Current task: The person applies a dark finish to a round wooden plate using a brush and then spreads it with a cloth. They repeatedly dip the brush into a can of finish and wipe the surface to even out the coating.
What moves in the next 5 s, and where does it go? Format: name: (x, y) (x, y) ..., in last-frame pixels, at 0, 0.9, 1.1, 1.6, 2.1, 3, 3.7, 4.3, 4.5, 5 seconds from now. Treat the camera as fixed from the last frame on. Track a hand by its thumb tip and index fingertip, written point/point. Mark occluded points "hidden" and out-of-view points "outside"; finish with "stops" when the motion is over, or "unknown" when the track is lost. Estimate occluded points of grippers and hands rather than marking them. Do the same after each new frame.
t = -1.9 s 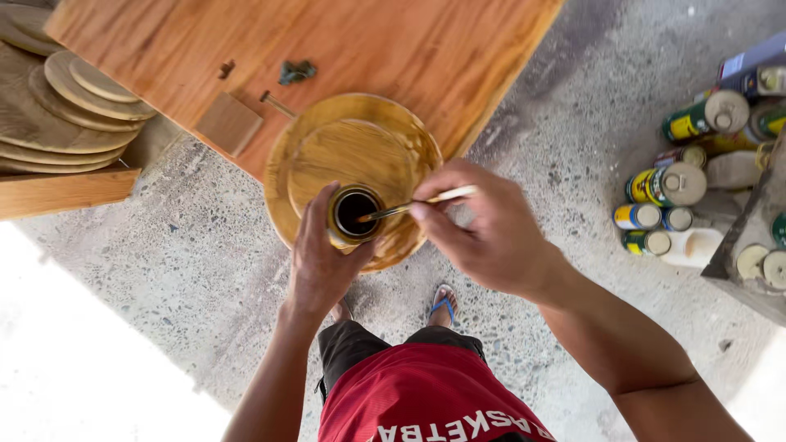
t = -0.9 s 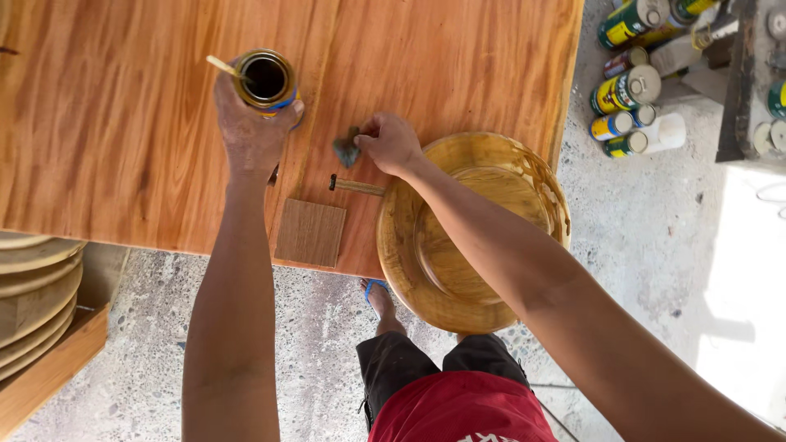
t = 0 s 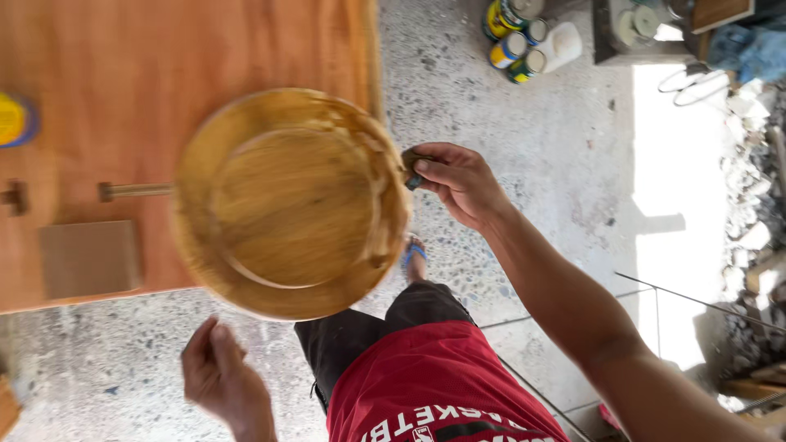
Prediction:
small dark cloth: (413, 168) hidden hidden (293, 154) (301, 147) (315, 133) (377, 172) (365, 172) (386, 199) (389, 210)
round varnished wooden plate: (292, 204) (277, 215) (273, 230) (270, 230) (268, 236) (268, 239) (287, 209) (284, 211) (284, 224) (289, 216)
left hand: (221, 329)/(216, 321) (280, 357)/(287, 306) (254, 377)/(264, 319) (254, 382)/(279, 322) (259, 394)/(281, 335) (228, 408)/(242, 342) (197, 362)/(209, 310) (182, 368)/(193, 318) (156, 375)/(186, 324) (158, 358)/(184, 308)
right hand: (425, 172)/(415, 159) (376, 187)/(361, 181) (346, 166)/(327, 161) (305, 154)/(294, 157) (335, 175)/(315, 168) (322, 135)/(314, 136) (388, 188)/(379, 185) (377, 187)/(368, 185) (392, 199)/(386, 193) (379, 187)/(374, 184)

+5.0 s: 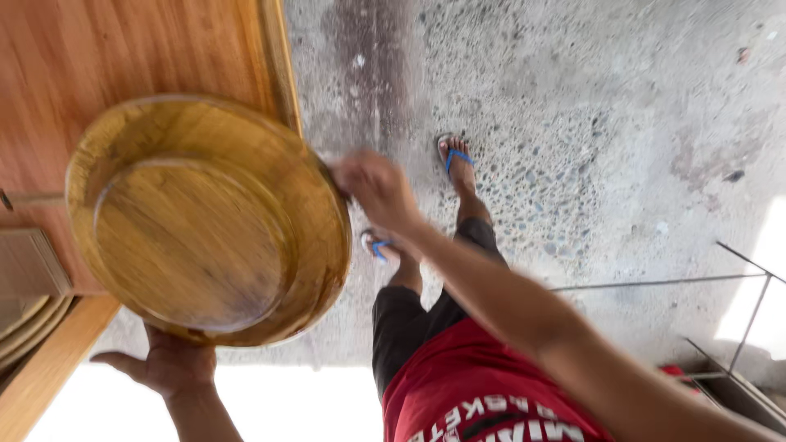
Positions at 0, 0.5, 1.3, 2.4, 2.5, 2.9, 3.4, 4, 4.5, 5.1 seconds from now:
small dark cloth: (339, 210) (338, 227) (342, 177) hidden hidden (285, 283) (353, 220) (350, 204) (328, 253) (338, 261)
round varnished wooden plate: (205, 225) (204, 207) (203, 192) (236, 171) (239, 165) (237, 148) (221, 154) (195, 157) (179, 167) (216, 148)
left hand: (92, 361)/(151, 287) (94, 364)/(152, 282) (98, 353)/(144, 270) (130, 310)/(208, 253) (130, 306)/(209, 252) (134, 284)/(209, 245) (111, 298)/(191, 250) (84, 307)/(150, 252) (79, 315)/(159, 261) (114, 294)/(189, 254)
right hand: (336, 172)/(329, 169) (343, 225)/(331, 220) (347, 194)/(345, 192) (322, 265)/(317, 250) (329, 254)/(325, 239) (302, 275)/(301, 260) (347, 247)/(341, 243) (350, 228)/(342, 217) (343, 228)/(335, 227) (332, 282)/(333, 280)

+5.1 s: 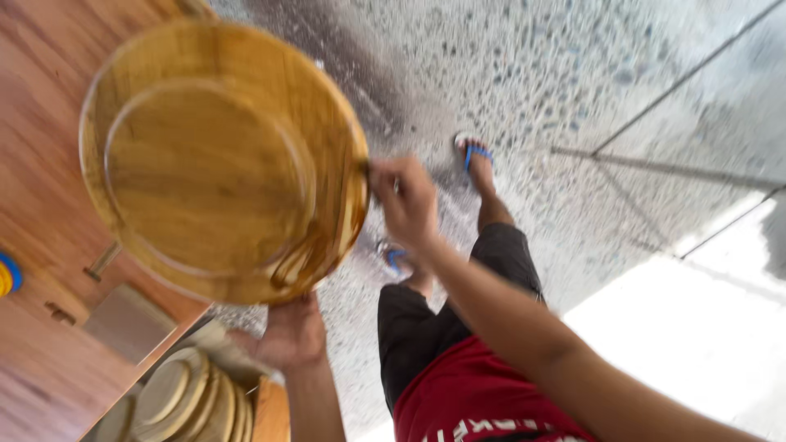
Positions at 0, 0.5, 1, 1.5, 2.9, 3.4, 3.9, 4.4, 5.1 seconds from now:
small dark cloth: (367, 169) (359, 235) (359, 118) hidden (331, 222) (287, 26) (330, 120) (363, 192) (244, 26)
round varnished wooden plate: (220, 165) (215, 142) (214, 142) (234, 140) (250, 129) (253, 136) (241, 132) (218, 135) (227, 162)
left hand: (223, 336)/(262, 273) (221, 305)/(262, 252) (218, 302)/(263, 250) (241, 297)/(280, 243) (259, 273)/(297, 226) (262, 285)/(299, 240) (251, 278)/(289, 233) (222, 276)/(264, 246) (217, 313)/(255, 261)
right hand: (378, 195)/(377, 192) (368, 213)/(367, 206) (366, 145)/(358, 137) (348, 192)/(342, 179) (335, 217)/(338, 204) (273, 39)/(287, 36) (363, 235)/(358, 220) (361, 207)/(361, 196) (241, 38)/(232, 34)

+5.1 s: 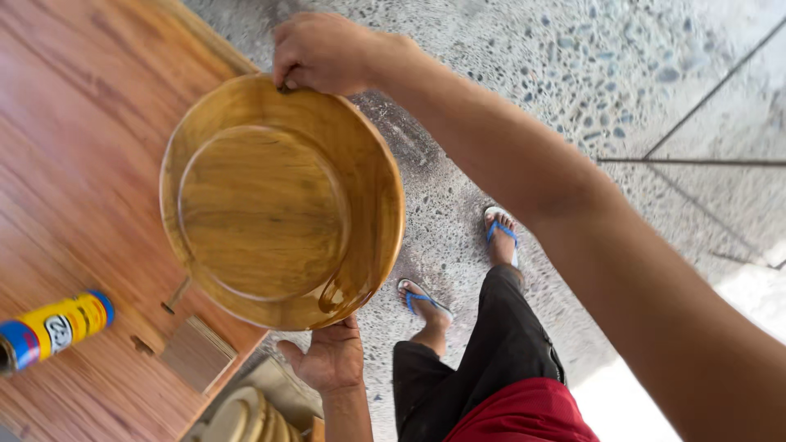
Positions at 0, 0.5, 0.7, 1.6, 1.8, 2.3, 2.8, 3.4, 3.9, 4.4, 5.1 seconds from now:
small dark cloth: (286, 86) hidden hidden (403, 213) (400, 223) (391, 248) (383, 273) (390, 252) (359, 295) (388, 216) (326, 146)
round varnished wooden plate: (278, 204) (295, 185) (300, 174) (298, 174) (294, 179) (302, 175) (285, 181) (280, 178) (277, 173) (260, 180) (296, 206)
left hand: (273, 344)/(305, 293) (284, 327)/(320, 285) (291, 314)/(332, 281) (329, 287)/(340, 282) (324, 291)/(339, 277) (329, 272)/(337, 266) (308, 281)/(316, 278) (296, 287)/(302, 282) (293, 294)/(299, 287) (276, 307)/(285, 300) (308, 319)/(309, 299)
right hand: (284, 96)/(277, 94) (394, 246)/(380, 229) (382, 276)/(369, 262) (400, 220)/(400, 220) (358, 278)/(344, 263) (352, 303)/(341, 284) (384, 276)/(385, 272) (389, 257)/(389, 248) (383, 276)/(379, 274) (386, 239)/(385, 228) (355, 124)/(346, 121)

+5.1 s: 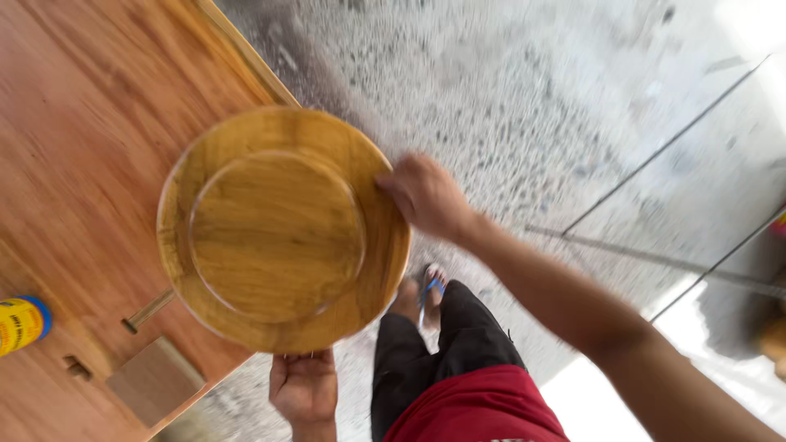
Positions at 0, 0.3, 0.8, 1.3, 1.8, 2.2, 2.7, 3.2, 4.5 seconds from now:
small dark cloth: (334, 184) (314, 150) (347, 161) hidden hidden hidden hidden hidden (268, 282)
round varnished wooden plate: (282, 231) (296, 238) (283, 268) (276, 215) (274, 208) (267, 211) (270, 228) (272, 244) (276, 242)
left hand: (276, 347)/(282, 327) (286, 362)/(292, 340) (290, 403)/(295, 359) (341, 355)/(340, 316) (345, 318)/(341, 294) (342, 313)/(337, 284) (350, 307)/(327, 274) (358, 325)/(325, 283) (369, 313)/(338, 273)
right hand: (375, 175)/(366, 170) (310, 145)/(303, 153) (355, 159)/(360, 170) (325, 317)/(310, 319) (276, 292)/(271, 283) (363, 268)/(338, 278) (281, 320)/(279, 318) (271, 306)/(275, 304) (270, 276)/(278, 274)

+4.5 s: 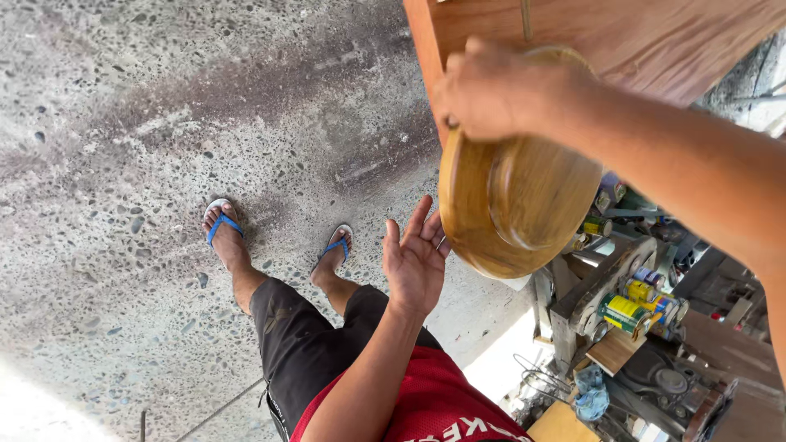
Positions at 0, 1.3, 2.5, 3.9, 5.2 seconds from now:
small dark cloth: (451, 123) hidden hidden (491, 244) (460, 159)
round varnished wooden plate: (522, 174) (523, 166) (521, 166) (509, 164) (515, 172)
left hand: (387, 220)/(432, 196) (372, 204)/(409, 178) (374, 177)/(424, 194) (389, 125)/(416, 153) (428, 145)/(420, 179)
right hand: (462, 132)/(453, 137) (460, 99)/(455, 100) (447, 157)/(457, 149) (501, 249)/(502, 240) (454, 192)/(448, 180)

